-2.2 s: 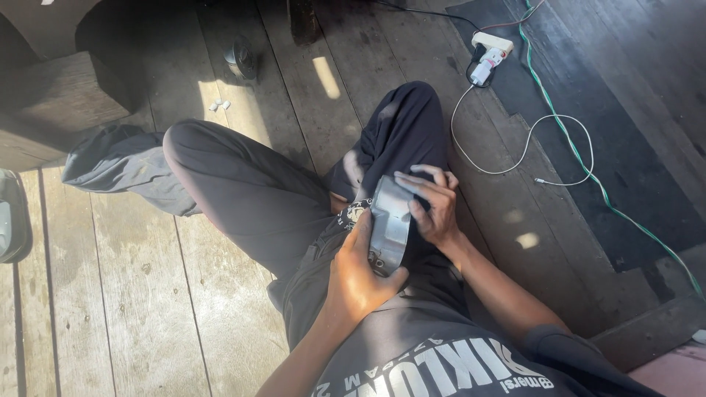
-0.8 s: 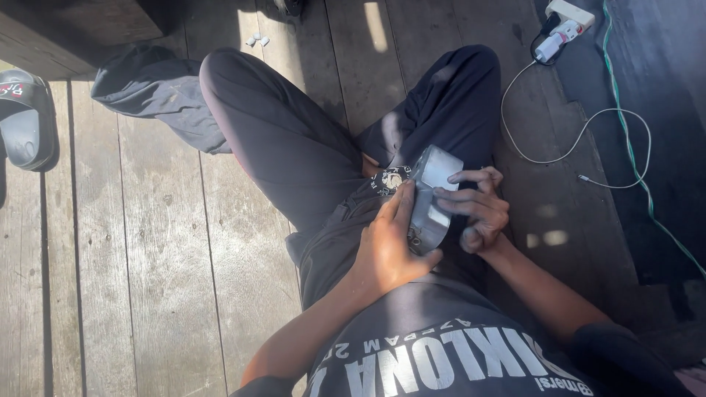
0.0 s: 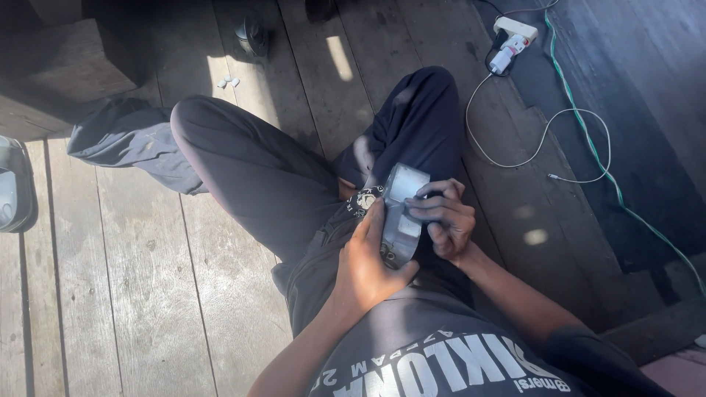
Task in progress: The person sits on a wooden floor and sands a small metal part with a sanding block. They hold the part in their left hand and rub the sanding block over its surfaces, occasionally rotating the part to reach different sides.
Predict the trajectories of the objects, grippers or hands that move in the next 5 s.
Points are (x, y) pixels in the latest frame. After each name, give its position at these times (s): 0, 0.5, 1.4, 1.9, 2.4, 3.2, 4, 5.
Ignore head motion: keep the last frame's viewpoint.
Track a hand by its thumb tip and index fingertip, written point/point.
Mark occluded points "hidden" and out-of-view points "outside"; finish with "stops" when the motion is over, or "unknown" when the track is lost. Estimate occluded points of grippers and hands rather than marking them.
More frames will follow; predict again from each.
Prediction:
silver metal casing: (402, 216) (401, 216) (396, 217) (398, 214) (398, 226) (410, 226) (418, 227) (409, 229)
small grey sanding piece: (410, 208) (418, 181) (405, 195) (398, 204) (398, 204) (403, 217) (429, 195) (425, 211)
left hand: (411, 264)/(382, 199) (411, 262)/(381, 197) (404, 262)/(378, 197) (404, 259)/(378, 194) (404, 272)/(381, 201) (411, 276)/(391, 205) (419, 279)/(399, 206) (393, 270)/(394, 205)
right hand: (433, 228)/(409, 212) (425, 205)/(412, 190) (416, 226)/(400, 199) (418, 233)/(396, 209) (421, 249)/(395, 209) (426, 274)/(401, 226) (451, 248)/(425, 209) (424, 236)/(416, 216)

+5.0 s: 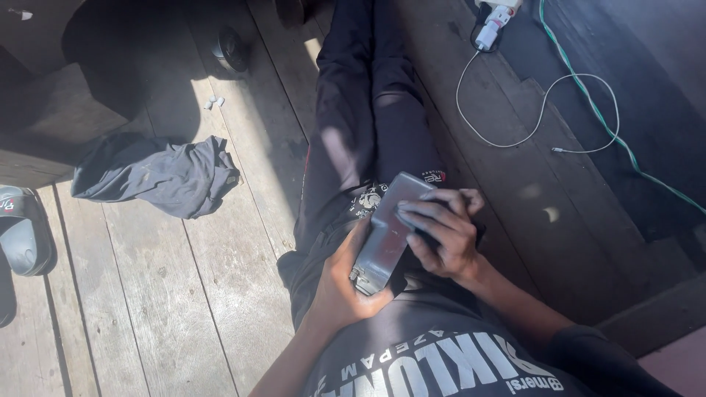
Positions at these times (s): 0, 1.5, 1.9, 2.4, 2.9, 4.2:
silver metal casing: (389, 233) (399, 229) (402, 230) (402, 230) (395, 229) (374, 243)
small grey sanding piece: (404, 212) (394, 233) (399, 232) (418, 191) (408, 210) (397, 215)
left hand: (379, 276)/(369, 211) (408, 285)/(379, 208) (416, 295)/(379, 209) (419, 300)/(381, 212) (404, 295)/(378, 209) (376, 309)/(349, 240)
right hand: (405, 238)/(397, 217) (416, 268)/(394, 237) (423, 266)/(398, 233) (429, 240)/(411, 203) (430, 266)/(408, 217) (401, 248)/(394, 231)

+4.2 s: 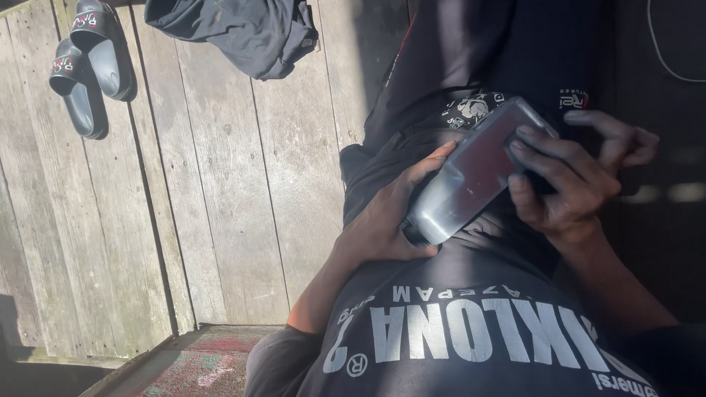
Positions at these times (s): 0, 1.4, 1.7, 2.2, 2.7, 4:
small grey sanding piece: (518, 143) (527, 115) (521, 123) (503, 125) (521, 80) (499, 119)
left hand: (448, 249)/(444, 159) (444, 234)/(453, 142) (444, 231)/(455, 140) (448, 230)/(456, 137) (445, 226)/(450, 135) (444, 233)/(456, 135)
right hand: (509, 189)/(502, 162) (532, 149)/(507, 134) (525, 129)/(524, 128) (487, 210)/(493, 125) (495, 176)/(499, 96) (475, 226)/(488, 133)

